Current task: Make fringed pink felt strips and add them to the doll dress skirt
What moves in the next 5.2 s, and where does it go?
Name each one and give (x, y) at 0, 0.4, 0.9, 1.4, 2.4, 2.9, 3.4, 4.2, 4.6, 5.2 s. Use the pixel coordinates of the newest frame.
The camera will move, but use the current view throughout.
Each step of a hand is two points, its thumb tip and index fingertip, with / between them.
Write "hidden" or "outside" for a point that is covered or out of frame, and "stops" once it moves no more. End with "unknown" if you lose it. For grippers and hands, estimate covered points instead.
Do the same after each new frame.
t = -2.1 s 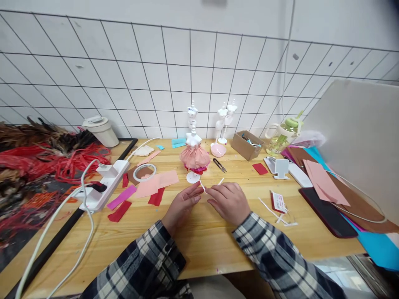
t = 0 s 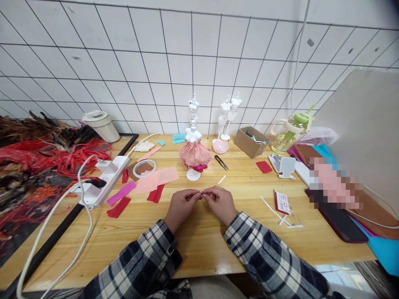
white tape backing scrap: (222, 179) (222, 179) (222, 179) (222, 179) (222, 179) (221, 178) (260, 129) (261, 135) (265, 129) hidden
left hand: (201, 194)/(203, 196) (200, 197)/(203, 199) (200, 198)/(202, 202) (200, 196)/(199, 199) (199, 196)/(194, 198) (199, 197)/(195, 198) (200, 194)/(196, 195) (202, 194)/(197, 195) stops
right hand: (205, 195)/(201, 195) (204, 197)/(201, 197) (203, 198)/(202, 198) (218, 185)/(220, 186) (250, 154)/(249, 152) (223, 181)/(222, 182) (261, 130)/(260, 125) (262, 135)/(265, 135) (266, 131)/(266, 126) (204, 195)/(201, 195)

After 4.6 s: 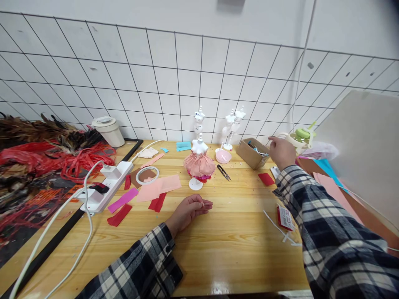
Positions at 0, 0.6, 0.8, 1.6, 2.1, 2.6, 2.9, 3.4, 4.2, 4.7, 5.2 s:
short white tape strip: (204, 203) (206, 205) (212, 203) (225, 191) (224, 194) (229, 192) hidden hidden hidden hidden hidden
long white tape strip: (274, 224) (274, 224) (274, 224) (274, 224) (274, 224) (274, 224) (274, 224) (274, 224) (274, 224) (280, 237) (282, 244)
left hand: (206, 205)/(201, 206) (206, 207)/(203, 207) (207, 208)/(207, 204) (228, 198)/(224, 190) (221, 193)/(221, 192) (226, 205)/(226, 203) (227, 207)/(229, 198) (223, 201)/(223, 195) (254, 236)/(257, 224) (279, 245)/(284, 232) (276, 228)/(282, 226)
right hand: (270, 144)/(269, 140) (208, 207)/(205, 206) (217, 199)/(213, 200) (228, 193)/(226, 192) (230, 193)/(227, 192) (233, 193)/(230, 194) (238, 193)/(235, 196) (291, 213)/(286, 208) (291, 240)/(290, 242) (290, 246)/(286, 247) (299, 263)/(295, 265)

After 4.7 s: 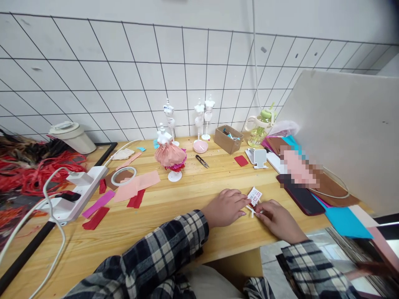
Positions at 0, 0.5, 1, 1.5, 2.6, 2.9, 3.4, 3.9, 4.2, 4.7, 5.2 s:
short white tape strip: (252, 213) (252, 206) (252, 200) (246, 198) hidden hidden (244, 199) hidden hidden hidden hidden
long white tape strip: (251, 208) (252, 213) (259, 225) (273, 184) (280, 214) (279, 199) hidden hidden hidden hidden hidden
left hand: (246, 214)/(251, 202) (247, 201)/(253, 199) (247, 201)/(254, 197) (243, 204)/(254, 191) (255, 209)/(255, 189) (253, 207)/(255, 190) (247, 203)/(251, 187) (252, 210)/(252, 189) (247, 209)/(252, 190) (247, 210)/(247, 199) (244, 205)/(243, 205)
right hand: (258, 214)/(257, 215) (265, 226)/(263, 228) (276, 226)/(259, 219) (279, 202)/(275, 203) (261, 191)/(274, 202) (275, 192)/(282, 193) (257, 199)/(251, 198) (255, 204)/(255, 204) (252, 209)/(254, 209) (251, 208)/(251, 209) (252, 205)/(249, 192)

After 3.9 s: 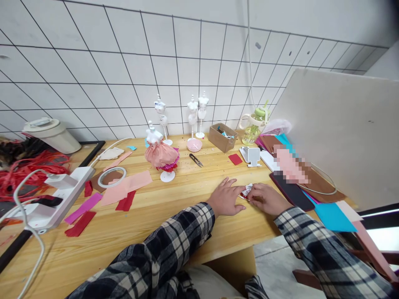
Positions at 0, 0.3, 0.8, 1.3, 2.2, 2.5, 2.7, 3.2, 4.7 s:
short white tape strip: hidden hidden hidden hidden hidden (204, 200) (185, 191) (166, 183) (172, 194)
left hand: (246, 209)/(246, 188) (240, 208)/(246, 189) (241, 210)/(241, 199) (238, 205)/(237, 205) (231, 204)/(230, 206) (200, 199)/(205, 196) (170, 192)/(181, 186) (147, 187)/(164, 182) (169, 197)/(173, 197)
right hand: (249, 203)/(249, 203) (246, 208)/(248, 208) (245, 208)/(244, 208) (246, 204)/(243, 192) (244, 201)/(245, 188) (241, 193)/(247, 173) (211, 199)/(209, 180) (175, 191)/(172, 190) (173, 194)/(174, 195)

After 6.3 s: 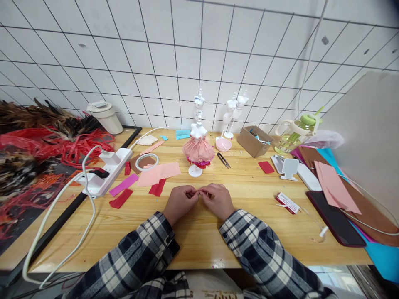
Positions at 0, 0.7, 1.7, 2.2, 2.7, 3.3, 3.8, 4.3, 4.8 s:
short white tape strip: (199, 191) (201, 192) (199, 192) (202, 192) (200, 195) (201, 194) (200, 195) (202, 200) (214, 209)
left hand: (198, 194)/(198, 198) (200, 194)/(202, 197) (200, 194)/(200, 198) (201, 198)/(199, 201) (198, 201)/(194, 201) (200, 201)/(196, 201) (199, 201)/(195, 201) (200, 206)/(196, 206) (209, 214)/(209, 214)
right hand: (201, 193)/(198, 192) (203, 193)/(203, 195) (201, 194)/(200, 193) (211, 184)/(213, 185) (232, 180)/(234, 180) (264, 164)/(266, 153) (281, 140)/(283, 133) (220, 206)/(211, 191) (221, 207)/(220, 209)

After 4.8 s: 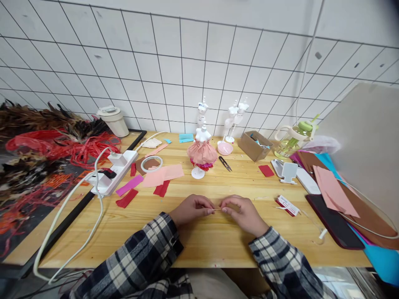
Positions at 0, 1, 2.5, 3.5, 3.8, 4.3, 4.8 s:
pale pink felt strip: (171, 172) (171, 172) (171, 172) (177, 173) (183, 177) stops
short white tape strip: (217, 209) (237, 194) hidden hidden hidden hidden hidden
left hand: (212, 213)/(212, 214) (239, 225)/(234, 210) (238, 226)/(236, 216) (173, 178)/(172, 178) (178, 180)/(179, 180) (179, 183)/(177, 186) (181, 183)/(178, 186)
right hand: (223, 207)/(222, 209) (241, 195)/(236, 195) (266, 139)/(264, 139) (262, 230)/(259, 222) (265, 229)/(260, 220) (205, 188)/(201, 175) (194, 175)/(194, 168)

